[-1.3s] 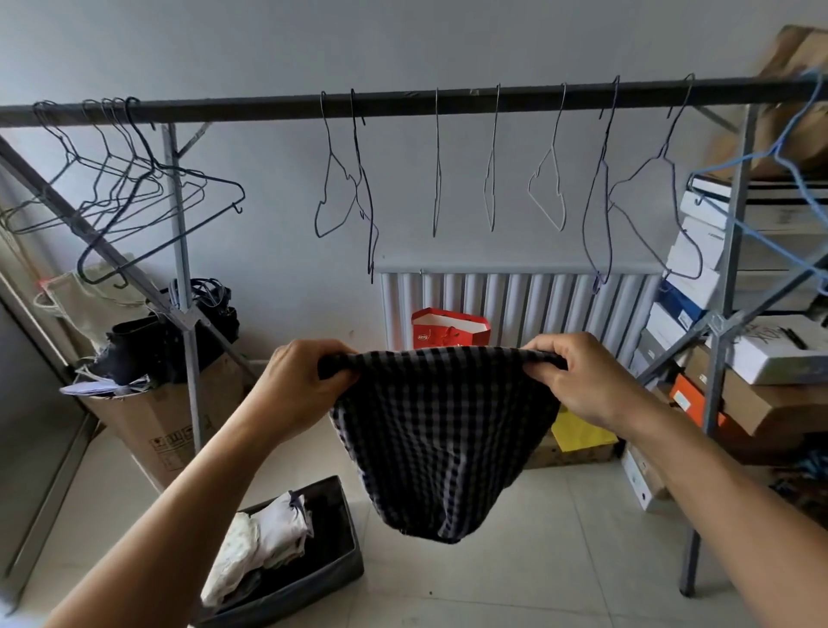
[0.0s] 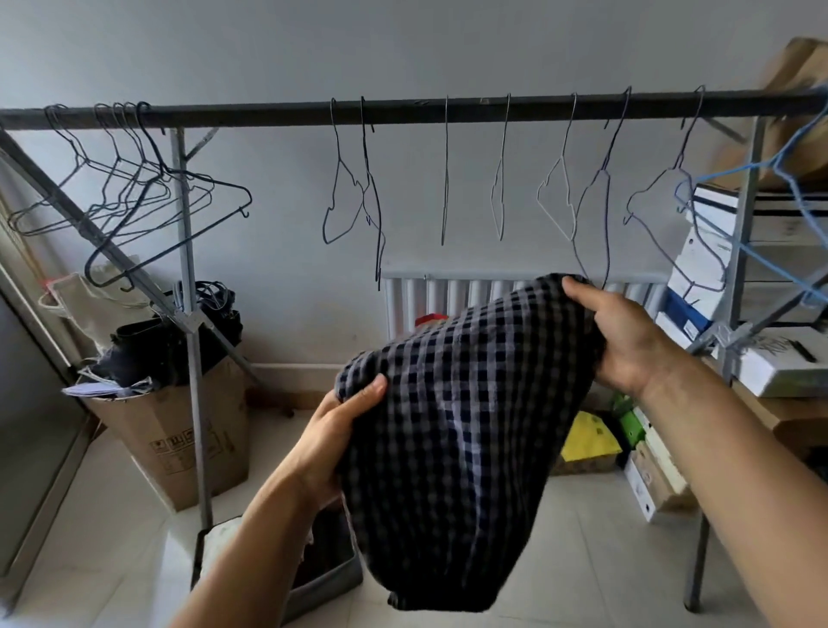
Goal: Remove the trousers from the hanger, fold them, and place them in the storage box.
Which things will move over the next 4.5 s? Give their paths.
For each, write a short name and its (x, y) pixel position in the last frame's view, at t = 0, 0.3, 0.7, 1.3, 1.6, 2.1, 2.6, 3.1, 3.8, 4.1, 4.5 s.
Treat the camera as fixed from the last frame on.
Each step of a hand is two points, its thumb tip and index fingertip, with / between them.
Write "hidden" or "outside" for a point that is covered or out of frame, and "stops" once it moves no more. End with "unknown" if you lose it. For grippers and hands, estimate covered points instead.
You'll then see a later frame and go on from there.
dark checkered trousers: (463, 440) (450, 462) (450, 428) (445, 422) (445, 403) (423, 394) (414, 378) (362, 443) (350, 409) (254, 420) (164, 438)
left hand: (387, 384)/(404, 380) (384, 358)/(403, 365) (376, 389)/(336, 331) (369, 391)/(374, 351) (380, 370)/(376, 366) (393, 336)/(385, 335) (463, 518)/(442, 452) (337, 354)/(362, 385) (317, 367)/(343, 387) (221, 386)/(231, 374) (106, 383)/(139, 390)
right hand: (560, 273)/(531, 291) (559, 334)/(487, 349) (503, 364)/(552, 329) (513, 368)/(499, 352) (524, 348)/(530, 339) (469, 362)/(458, 393) (441, 362)/(407, 384) (382, 397)/(351, 406) (342, 372)/(350, 364) (257, 398)/(236, 389) (162, 405)/(164, 401)

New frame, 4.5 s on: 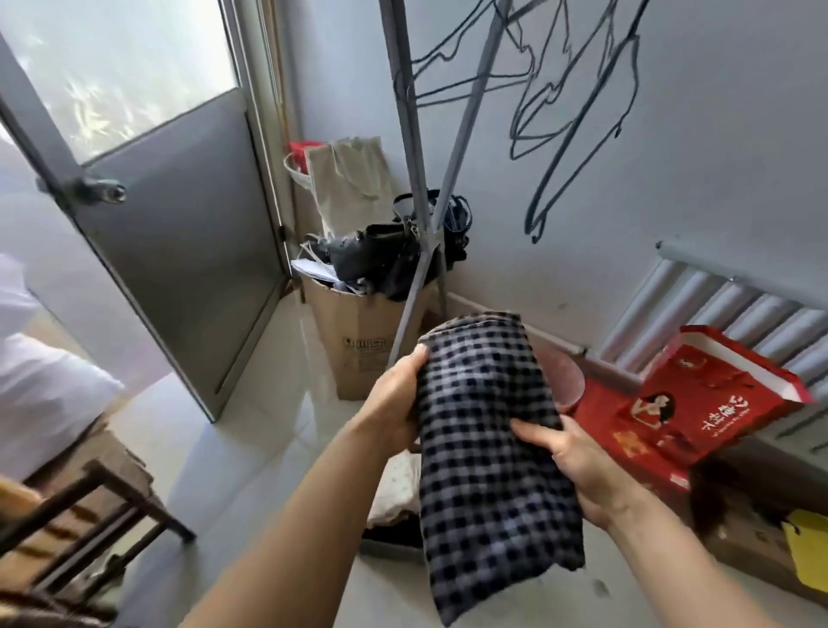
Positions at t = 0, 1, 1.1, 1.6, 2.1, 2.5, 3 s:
dark checkered trousers: (492, 460) (428, 478) (430, 486) (437, 491) (431, 481) (426, 475) (424, 484)
left hand: (426, 343)/(448, 360) (411, 453)/(402, 463) (419, 455)/(413, 470) (415, 479)/(411, 473) (409, 471)/(401, 470) (404, 480)/(388, 479) (417, 494)/(410, 474)
right hand: (507, 420)/(494, 402) (438, 457)/(435, 460) (441, 467)/(435, 468) (431, 468)/(433, 479) (451, 479)/(450, 476) (449, 455)/(457, 450) (433, 485)/(444, 469)

